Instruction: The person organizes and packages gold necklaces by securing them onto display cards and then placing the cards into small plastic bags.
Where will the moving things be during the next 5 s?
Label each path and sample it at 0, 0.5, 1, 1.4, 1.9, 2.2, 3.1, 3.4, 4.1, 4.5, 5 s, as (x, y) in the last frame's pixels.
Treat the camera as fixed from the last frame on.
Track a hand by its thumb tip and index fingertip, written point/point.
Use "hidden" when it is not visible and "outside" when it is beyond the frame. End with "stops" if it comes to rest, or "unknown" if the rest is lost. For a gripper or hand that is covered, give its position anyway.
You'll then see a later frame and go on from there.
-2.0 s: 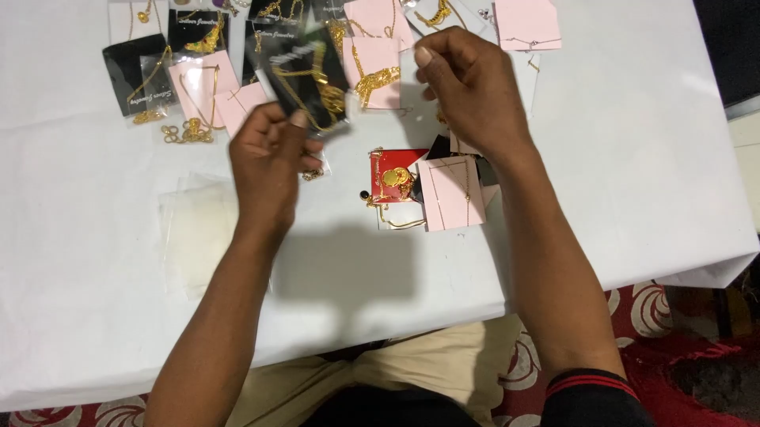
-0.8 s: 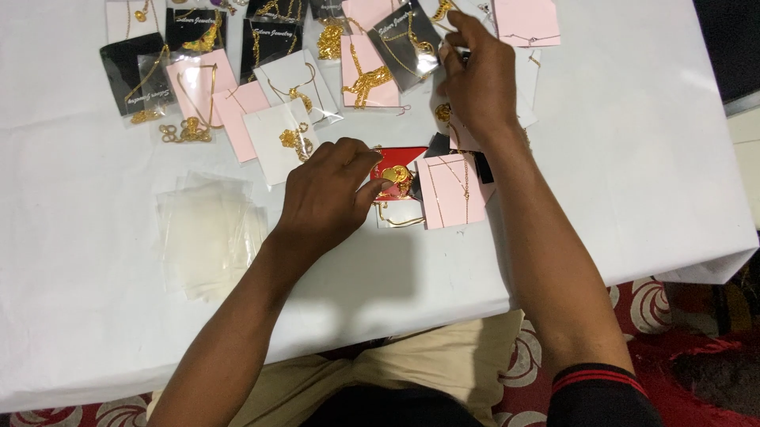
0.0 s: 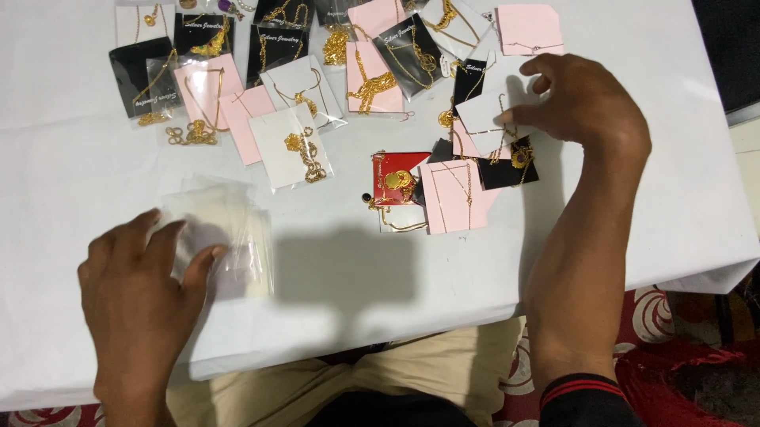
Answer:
white card with gold pendant necklace: (489, 122) (494, 115) (500, 80) (518, 48) (500, 39) (428, 82) (326, 95) (349, 124) (403, 83) (395, 83) (511, 30)
small clear plastic bag: (220, 241) (218, 236) (195, 228) (333, 205) (365, 145) (378, 164) (423, 232) stops
left hand: (215, 251)/(183, 226) (222, 255)/(187, 243) (160, 226)/(144, 230) (299, 191)/(308, 181) (371, 155)/(341, 116) (377, 152)/(361, 117) (307, 129)/(308, 132) (332, 142)/(335, 152) (365, 115)/(370, 109) (378, 86)/(385, 82) (350, 134)/(342, 119)
right hand: (506, 121)/(525, 73) (499, 115)/(516, 78) (513, 63)/(540, 70) (534, 26)/(557, 28) (525, 13)/outside (443, 58)/(463, 49) (366, 125)/(368, 130) (361, 128)/(349, 120) (398, 82)/(406, 57) (396, 87)/(395, 86) (506, 5)/(535, 20)

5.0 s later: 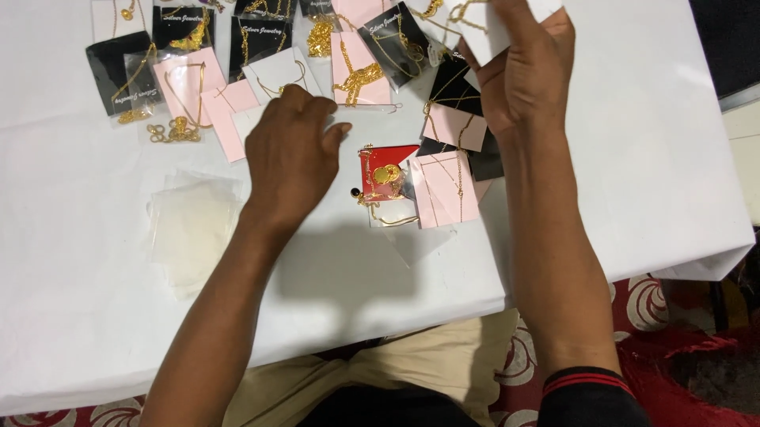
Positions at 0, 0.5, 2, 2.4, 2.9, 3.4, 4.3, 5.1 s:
white card with gold pendant necklace: (499, 17) (490, 20) (399, 68) (392, 80) (366, 112) (426, 42) (387, 63) (363, 79)
small clear plastic bag: (413, 227) (380, 182) (296, 123) (335, 126) (364, 162) (344, 141) (337, 140) (328, 135)
left hand: (339, 128)/(330, 113) (367, 165)/(361, 146) (298, 98)/(290, 78) (333, 106)/(326, 89) (356, 143)/(354, 147) (348, 134)/(334, 136) (333, 112)/(329, 118) (316, 112)/(313, 122)
right hand: outside/(524, 6) outside (392, 64)/(392, 56) (387, 80)/(395, 74) (363, 122)/(369, 117) (415, 39)/outside (385, 76)/(409, 88) (361, 87)/(362, 91)

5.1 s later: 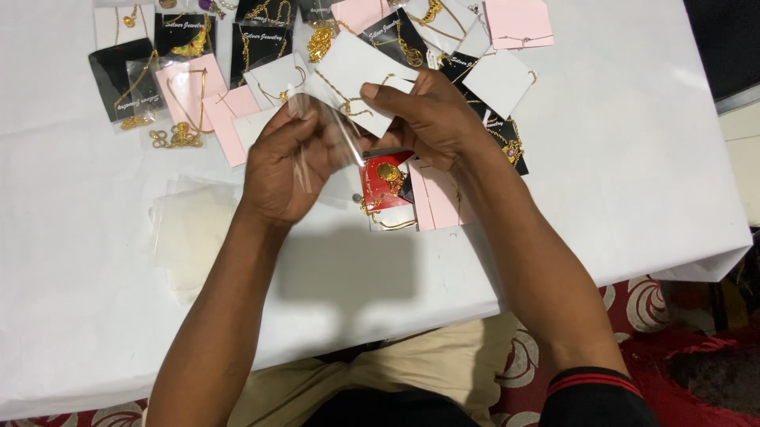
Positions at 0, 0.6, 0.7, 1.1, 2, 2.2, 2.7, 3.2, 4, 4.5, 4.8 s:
white card with gold pendant necklace: (363, 83) (426, 47) (425, 54) (416, 79) (428, 83) (429, 91) (417, 114) (420, 125) (414, 136) (408, 141) (401, 140)
small clear plastic bag: (329, 140) (352, 161) (351, 163) (351, 165) (360, 172) (359, 172) (359, 174) (360, 171) (361, 172) (364, 182) (361, 188)
left hand: (316, 116)/(314, 126) (353, 140)/(342, 138) (356, 142)/(345, 143) (356, 143)/(351, 144) (367, 154)/(349, 163) (367, 153)/(352, 161) (369, 154)/(360, 159) (366, 152)/(365, 159) (363, 146)/(367, 154) (375, 158)/(362, 166) (379, 158)/(371, 165)
right hand: (361, 92)/(362, 95) (421, 58)/(428, 25) (422, 66)/(428, 36) (414, 98)/(421, 50) (430, 96)/(432, 42) (431, 104)/(430, 50) (416, 117)/(408, 76) (417, 121)/(404, 88) (407, 134)/(397, 108) (398, 141)/(386, 113) (386, 141)/(382, 100)

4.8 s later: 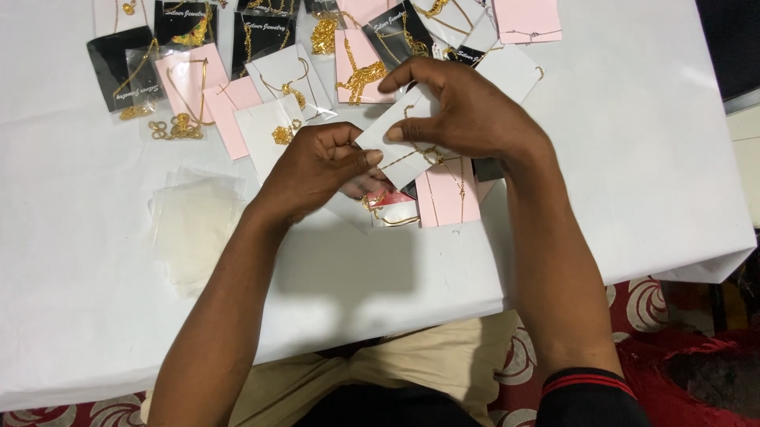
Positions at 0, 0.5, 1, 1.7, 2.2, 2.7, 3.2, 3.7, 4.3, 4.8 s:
white card with gold pendant necklace: (406, 136) (390, 140) (373, 114) (328, 75) (363, 111) (372, 125) (374, 121) (364, 108) (371, 115) (374, 112)
small clear plastic bag: (365, 185) (360, 185) (354, 170) (328, 152) (345, 167) (357, 177) (361, 176) (353, 165) (360, 166) (360, 164)
left hand: (383, 154)/(375, 161) (386, 165)/(382, 149) (364, 132)/(353, 125) (325, 99)/(316, 93) (365, 128)/(351, 123) (370, 130)/(356, 131) (371, 133)/(366, 121) (355, 116)/(355, 108) (366, 125)/(363, 113) (365, 125)/(366, 107)
right hand: (391, 137)/(387, 95) (372, 137)/(370, 98) (403, 50)/(383, 77) (388, 102)/(386, 84) (376, 104)/(376, 81) (370, 100)/(379, 91) (365, 92)/(380, 93) (374, 137)/(364, 64) (375, 84)/(378, 81) (398, 115)/(402, 27)

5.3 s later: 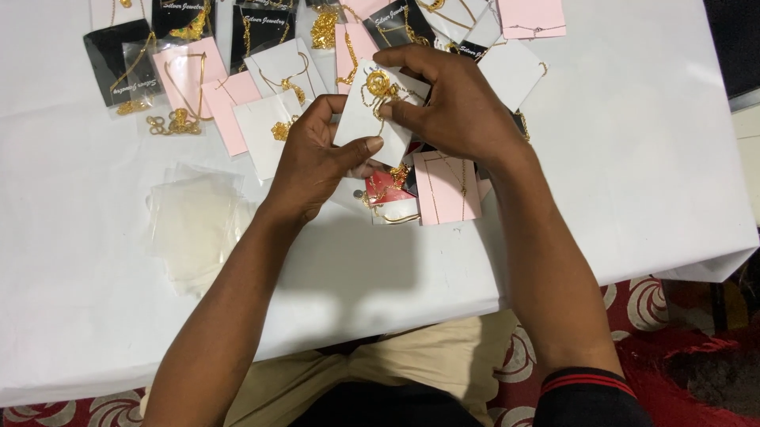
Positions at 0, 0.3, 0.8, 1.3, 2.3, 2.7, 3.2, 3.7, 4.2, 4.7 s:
white card with gold pendant necklace: (380, 114) (378, 116) (379, 124) (370, 138) (370, 113) (373, 116) (381, 128) (384, 92) (378, 101) (377, 122)
small clear plastic bag: (368, 154) (369, 149) (375, 134) (371, 134) (370, 115) (373, 116) (381, 126) (384, 92) (378, 101) (377, 120)
left hand: (381, 140)/(368, 108) (379, 135)/(368, 104) (380, 134)/(369, 108) (372, 127)/(363, 100) (365, 121)/(364, 102) (361, 118)/(366, 109) (364, 120)/(378, 112) (360, 118)/(350, 103) (360, 121)/(359, 103) (368, 133)/(366, 118)
right hand: (382, 111)/(377, 60) (385, 97)/(373, 64) (388, 83)/(373, 79) (388, 86)/(375, 69) (397, 81)/(393, 72) (394, 87)/(410, 80) (407, 98)/(405, 107) (401, 77)/(425, 102) (405, 87)/(416, 121) (396, 93)/(417, 112)

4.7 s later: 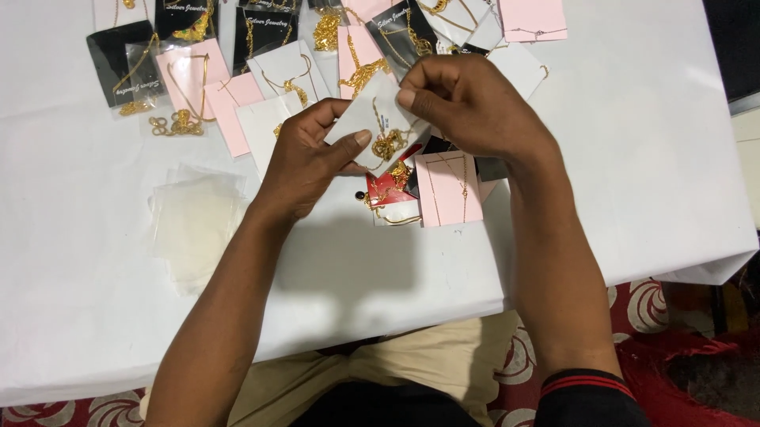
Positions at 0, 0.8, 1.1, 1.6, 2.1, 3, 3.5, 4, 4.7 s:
white card with gold pendant necklace: (379, 123) (356, 66) (473, 6) hidden hidden hidden hidden hidden hidden
small clear plastic bag: (379, 121) (356, 66) (473, 6) hidden hidden hidden hidden hidden hidden
small clear plastic bag: hidden hidden hidden (207, 226) (213, 227) (198, 225) (351, 163) (374, 145) (384, 154)
pink card with thin silver chain: (534, 18) (534, 18) (534, 18) (534, 18) (534, 18) (541, 17) (562, 13) (507, 21) (382, 40)
left hand: (369, 134)/(368, 119) (341, 104)/(331, 93) (301, 128)/(295, 110) (227, 254)/(209, 235) (238, 260)/(220, 244) (144, 246)/(149, 239) (276, 133)/(291, 146) (341, 108)/(351, 118) (352, 98)/(356, 115)
right hand: (397, 94)/(418, 114) (391, 81)/(397, 79) outside unknown

